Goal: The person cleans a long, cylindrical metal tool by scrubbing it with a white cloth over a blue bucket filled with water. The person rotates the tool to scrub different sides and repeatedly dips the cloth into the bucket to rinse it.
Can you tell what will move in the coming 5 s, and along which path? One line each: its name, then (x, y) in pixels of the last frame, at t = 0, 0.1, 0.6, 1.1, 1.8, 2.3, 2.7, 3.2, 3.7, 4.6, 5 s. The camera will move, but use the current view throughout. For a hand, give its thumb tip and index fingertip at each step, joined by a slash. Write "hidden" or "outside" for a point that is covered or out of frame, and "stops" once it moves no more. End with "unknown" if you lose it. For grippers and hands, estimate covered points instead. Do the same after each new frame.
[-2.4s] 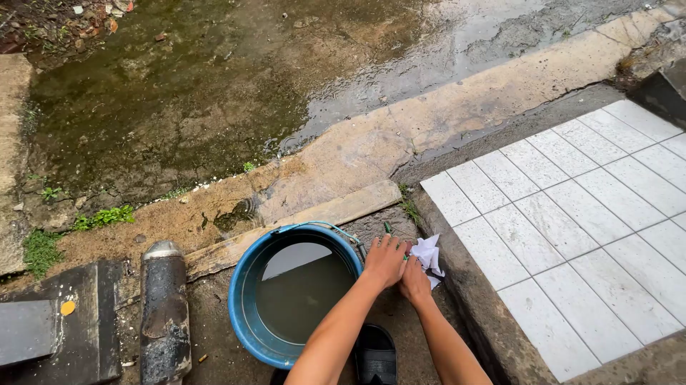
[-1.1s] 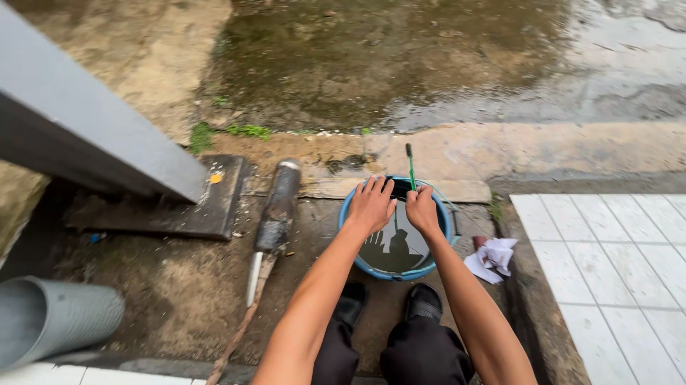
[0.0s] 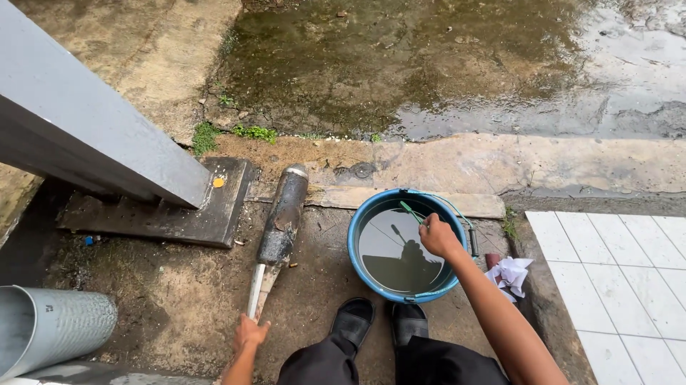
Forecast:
metal exhaust muffler with long pipe: (279, 235) (278, 235) (272, 228) (261, 198) (286, 182) (288, 182) (339, 217) (387, 215) (406, 215) stops
green toothbrush: (413, 213) (414, 216) (409, 241) (417, 257) (427, 263) (436, 268) stops
left hand: (269, 321)/(249, 322) (263, 313)/(250, 324) (241, 312)/(230, 317) (224, 246)/(204, 258) (249, 168)/(230, 166) (218, 182)/(220, 150) (251, 277)/(259, 207) (302, 272)/(299, 237) (319, 268)/(324, 243) (340, 288)/(330, 268) (388, 266)/(377, 217)
right hand: (421, 224)/(426, 227) (422, 227)/(424, 230) (416, 250)/(418, 248) (416, 262)/(418, 255) (380, 249)/(383, 231) (373, 204)/(350, 212) (414, 197)/(389, 194) (455, 188)/(431, 184) (443, 189)/(432, 192) (405, 212)/(422, 222) (405, 212)/(424, 220)

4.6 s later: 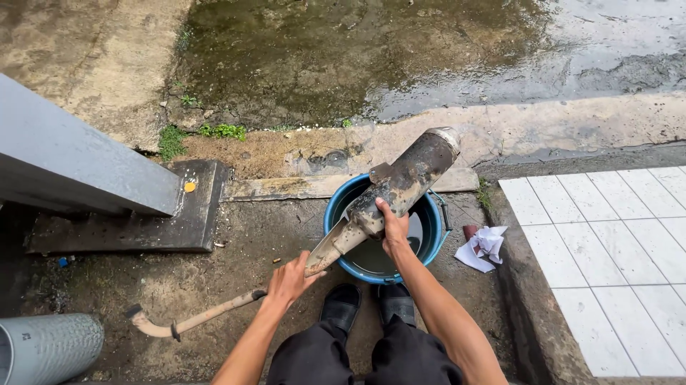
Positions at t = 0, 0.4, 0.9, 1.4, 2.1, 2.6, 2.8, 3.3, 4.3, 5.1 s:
metal exhaust muffler with long pipe: (381, 203) (381, 201) (395, 194) (397, 194) (403, 187) (400, 191) (396, 193) (392, 196) stops
white cloth: (482, 246) (482, 246) (482, 246) (480, 244) (470, 250) (476, 245) (483, 238) (422, 213) hidden (402, 230)
left hand: (319, 277)/(308, 259) (362, 251)/(347, 203) (383, 245)/(370, 189) (387, 244)/(373, 191) (388, 237)/(375, 192) (386, 240)/(369, 194) (380, 245)/(363, 199) (359, 245)/(356, 206) (357, 249)/(342, 225) (352, 259)/(336, 229)
right hand: (375, 195)/(395, 203) (374, 195)/(396, 201) (383, 201)/(409, 198) (469, 236)/(481, 224) (477, 251)/(480, 243) (482, 242)/(497, 238) (494, 233)/(505, 226) (416, 221)/(427, 217) (390, 248)/(395, 244) (397, 228)/(402, 227)

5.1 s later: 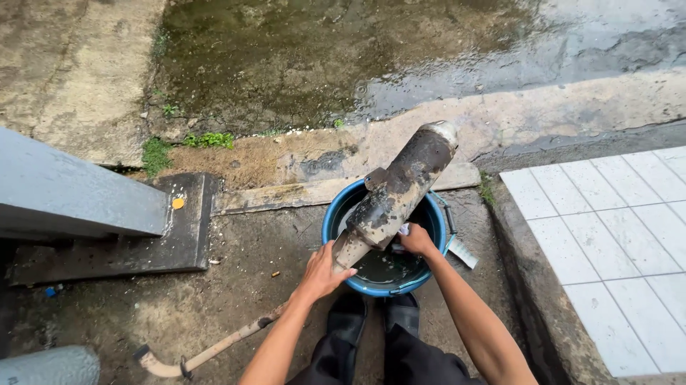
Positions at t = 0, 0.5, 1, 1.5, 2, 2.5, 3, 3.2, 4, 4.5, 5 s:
white cloth: (402, 233) (409, 192) (394, 172) (371, 198) (383, 195) (396, 178) (378, 196) (403, 171) (426, 152) (447, 153) (439, 154)
right hand: (396, 232)/(401, 230) (408, 198)/(408, 184) (404, 169)/(398, 170) (382, 210)/(368, 206) (393, 195)/(383, 200) (409, 180)/(397, 184) (394, 200)/(380, 202) (420, 170)/(407, 174) (440, 158)/(422, 156) (464, 159)/(449, 155) (456, 164)/(440, 159)

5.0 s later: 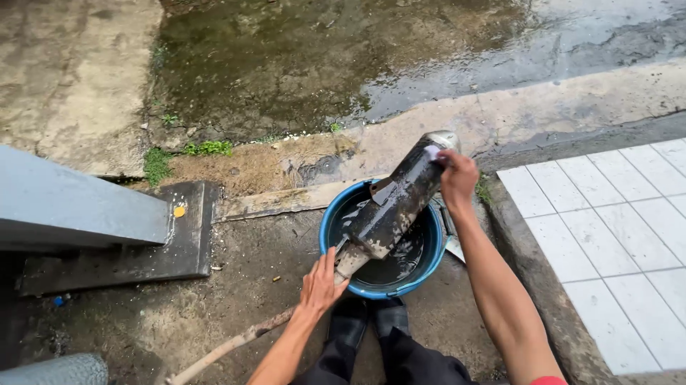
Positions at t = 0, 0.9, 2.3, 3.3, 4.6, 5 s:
metal exhaust muffler with long pipe: (386, 216) (365, 219) (369, 220) (365, 225) (363, 227) (360, 229)
white cloth: (434, 153) (389, 187) (407, 228) (370, 204) (357, 199) (354, 202)
left hand: (346, 281)/(333, 247) (325, 286)/(308, 250) (325, 288)/(310, 250) stops
right hand: (452, 162)/(435, 158) (406, 199)/(395, 192) (402, 223)/(401, 224) (384, 203)/(368, 207) (371, 193)/(358, 201) (364, 204)/(352, 206)

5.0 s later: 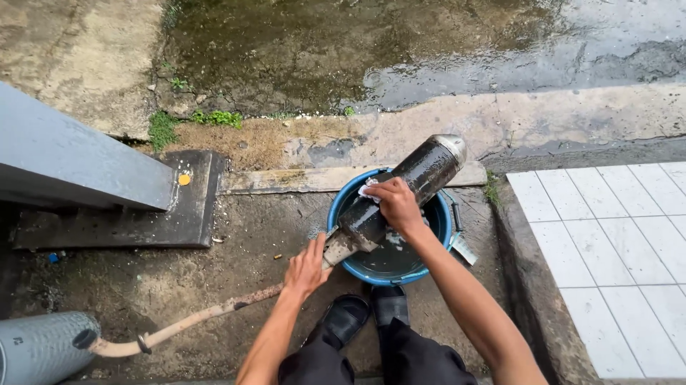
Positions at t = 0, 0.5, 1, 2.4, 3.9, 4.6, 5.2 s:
white cloth: (369, 189) (376, 179) (384, 159) (367, 176) (389, 195) (391, 216) (403, 202)
right hand: (379, 192)/(367, 192) (385, 186)/(377, 172) (387, 170)/(391, 159) (384, 185)/(374, 177) (410, 202)/(396, 199) (402, 225)/(394, 223) (404, 208)/(408, 200)

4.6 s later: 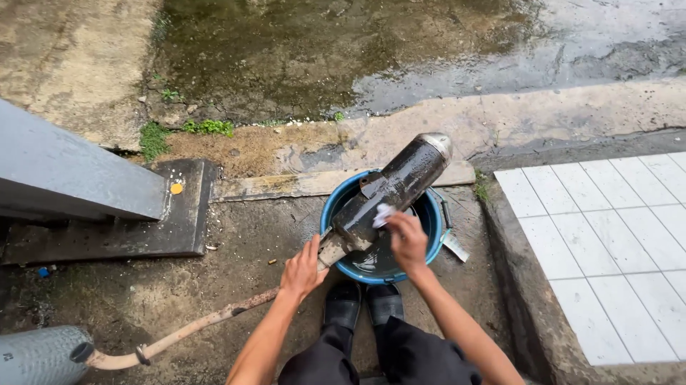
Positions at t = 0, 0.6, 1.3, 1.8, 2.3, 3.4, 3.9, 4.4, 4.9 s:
white cloth: (383, 215) (393, 201) (417, 160) (406, 174) (393, 203) (416, 190) (425, 196) (435, 202) (354, 224)
left hand: (326, 270)/(316, 236) (326, 270)/(317, 235) (325, 268)/(320, 239) (318, 259)/(323, 242) (322, 270)/(320, 236) (323, 270)/(318, 235) (319, 274)/(314, 240) (315, 276)/(311, 241) (311, 278)/(307, 241)
right hand: (394, 223)/(386, 222) (395, 207)/(399, 199) (424, 165)/(423, 163) (418, 179)/(414, 175) (406, 207)/(396, 204) (420, 192)/(418, 180) (391, 244)/(397, 234) (438, 188)/(436, 188) (349, 248)/(347, 239)

